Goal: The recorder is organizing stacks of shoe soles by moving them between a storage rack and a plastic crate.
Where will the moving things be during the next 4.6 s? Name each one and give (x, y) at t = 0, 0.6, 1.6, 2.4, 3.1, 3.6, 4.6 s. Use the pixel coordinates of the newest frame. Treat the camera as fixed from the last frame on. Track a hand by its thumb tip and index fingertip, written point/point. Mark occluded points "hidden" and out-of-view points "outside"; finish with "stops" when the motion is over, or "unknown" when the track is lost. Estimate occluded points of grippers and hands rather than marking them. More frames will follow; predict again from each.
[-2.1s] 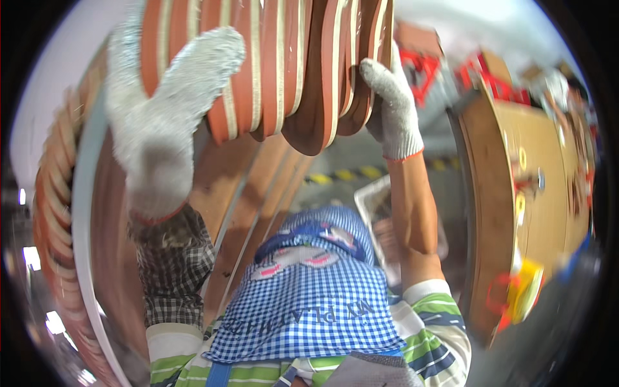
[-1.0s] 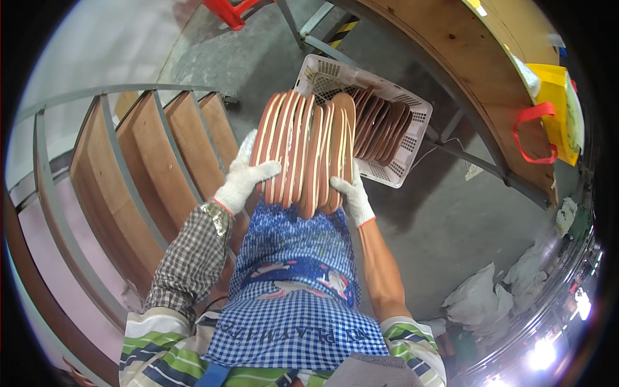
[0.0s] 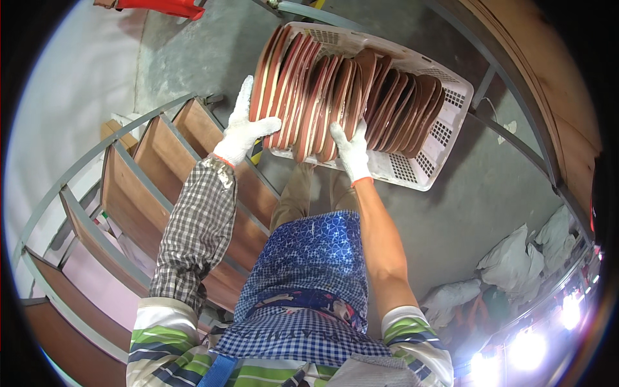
stack of brown shoe soles with cream edges: (309, 97) (302, 92) (311, 89) (355, 88) stops
pair of tan and glossy red shoe soles: hidden hidden hidden hidden (280, 87) (316, 76) (331, 146)
left hand: (279, 120)/(253, 80) (284, 120)/(258, 82) (284, 151)/(248, 98) (347, 147)/(332, 114) (282, 133)/(259, 104) (308, 120)/(287, 95) (291, 156)/(286, 139)
right hand: (331, 125)/(357, 113) (324, 125)/(355, 128) (253, 152)/(308, 109) (391, 143)/(431, 139) stops

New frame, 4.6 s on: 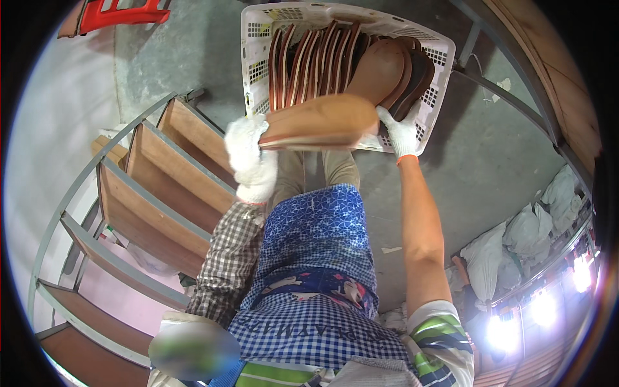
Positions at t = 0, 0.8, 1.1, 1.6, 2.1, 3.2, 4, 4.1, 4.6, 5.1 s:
pair of tan and glossy red shoe soles: (314, 122) (242, 111) (204, 99) (197, 69) (325, 64) (329, 84) (336, 78) (342, 78) (345, 71) (345, 68)
stack of brown shoe soles: (392, 79) (387, 81) (387, 82) (388, 82) (381, 80) (378, 79) (385, 79) (388, 82) (384, 79) (379, 77)
left hand: (275, 138)/(267, 122) (196, 121)/(188, 120) (163, 118)/(146, 124) (215, 123)/(186, 106) (324, 107)/(302, 87) (347, 123)/(317, 89) (356, 118)/(319, 80) (360, 122)/(322, 79) (348, 115)/(318, 81) (352, 101)/(321, 62)
right hand: (379, 109)/(419, 102) (379, 109)/(422, 102) (380, 109)/(421, 102) (380, 108)/(420, 102) (365, 108)/(391, 99) (342, 97)/(389, 80) (362, 99)/(375, 92) (368, 101)/(377, 94) (369, 96)/(375, 94) (366, 67)/(404, 60)

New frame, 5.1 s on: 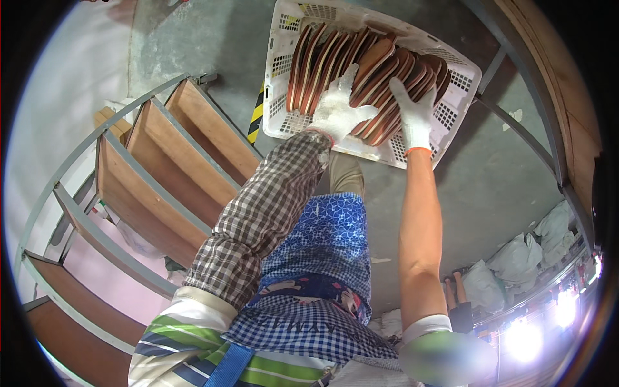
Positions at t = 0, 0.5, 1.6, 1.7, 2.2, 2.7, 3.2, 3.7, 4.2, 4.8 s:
stack of brown shoe soles with cream edges: (322, 66) (322, 66) (322, 66) (322, 66) (335, 70) (343, 74) (336, 75) (331, 73) (312, 75) (312, 68)
stack of brown shoe soles: (404, 92) (411, 94) (413, 86) (413, 89) (401, 95) (407, 96) (404, 100) (409, 101) (425, 101) (434, 100)
tan shoe sole: hidden hidden hidden hidden (376, 94) (380, 95) (376, 96) (380, 95) (372, 94) (334, 80)
left hand: (374, 112)/(348, 66) (392, 122)/(370, 72) (378, 136)/(364, 96) (371, 131)/(354, 98) (315, 105)/(299, 91) (323, 100)/(321, 102) (319, 107)/(311, 88) (324, 106)/(312, 93) (336, 119)/(301, 94) (328, 112)/(312, 94)
right hand: (393, 80)/(429, 79) (435, 93)/(430, 87) (377, 80)/(440, 71) (382, 84)/(442, 75) (382, 82)/(437, 66) (383, 84)/(438, 66) (383, 85)/(434, 65) (386, 89)/(428, 68) (371, 89)/(388, 58) (377, 41)/(381, 24)

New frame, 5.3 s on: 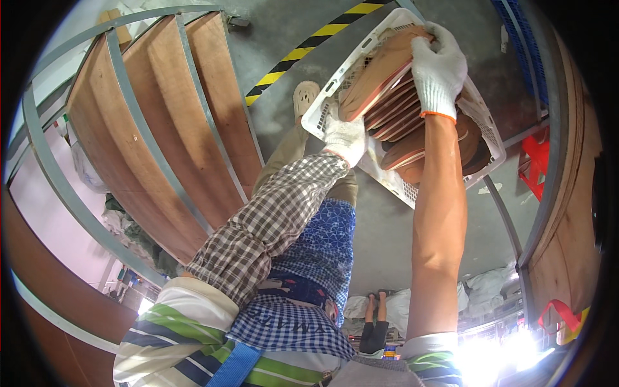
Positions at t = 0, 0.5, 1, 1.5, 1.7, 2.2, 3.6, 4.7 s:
stack of brown shoe soles: (440, 150) (440, 150) (440, 150) (440, 150) (440, 150) (440, 150) (440, 150) (482, 180)
tan shoe sole: (382, 74) (363, 85) (361, 80) (375, 72) stops
left hand: (359, 123)/(351, 103) (368, 128)/(364, 103) (363, 141)/(363, 115) (354, 129)/(352, 102) (356, 134)/(351, 102) (352, 145)/(356, 123) (340, 157)/(329, 147) (436, 127)/(418, 122)
right hand: (416, 38)/(423, 28) (381, 61)/(397, 46) (366, 72)/(386, 46) (396, 97)/(396, 96) (402, 161)/(410, 160) (441, 103)/(449, 93) (466, 172)/(469, 170) (459, 168)/(439, 163)

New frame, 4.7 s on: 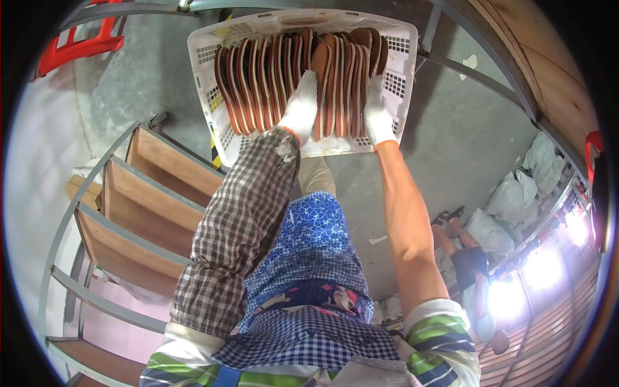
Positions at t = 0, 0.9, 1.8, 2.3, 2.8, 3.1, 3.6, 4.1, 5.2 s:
stack of brown shoe soles: (343, 82) (277, 84) (294, 94) (240, 89) (246, 87) (246, 87) (346, 86) (306, 78) (257, 74)
left hand: (311, 72)/(309, 78) (277, 118)/(248, 93) (278, 159)/(258, 102) (232, 124)/(215, 104) (232, 113)/(227, 105) (232, 116)/(223, 98) (327, 126)/(303, 95) (306, 114)/(264, 101) (262, 114)/(208, 92)
right hand: (376, 79)/(366, 89) (298, 104)/(301, 111) (300, 122)/(303, 116) (244, 113)/(252, 105) (242, 114)/(246, 104) (243, 118)/(249, 103) (345, 121)/(345, 114) (301, 120)/(305, 114) (353, 72)/(371, 68)

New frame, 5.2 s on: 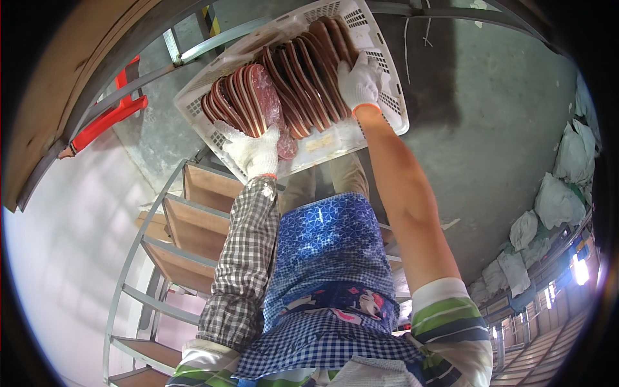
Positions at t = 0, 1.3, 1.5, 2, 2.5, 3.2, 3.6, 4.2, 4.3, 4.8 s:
tan shoe sole with glossy red side: (271, 106) (280, 104) (282, 101) (288, 102) (340, 114) (396, 139) (399, 149) (374, 66) (374, 66) (357, 59)
left hand: (270, 133)/(217, 130) (289, 128)/(226, 122) (285, 126)/(224, 123) (291, 132)/(231, 120) (283, 134)/(233, 119) (364, 92)/(378, 77) (349, 80)/(355, 72) (355, 79)/(361, 73) (359, 82)/(364, 76) (357, 73)/(355, 69)
right hand: (346, 62)/(366, 51) (357, 91)/(367, 67) (262, 118)/(295, 79) (273, 115)/(301, 75) (344, 124)/(338, 90) (415, 144)/(421, 129) (430, 170)/(427, 158) (380, 130)/(400, 110) (386, 123)/(405, 106) (370, 106)/(371, 107)

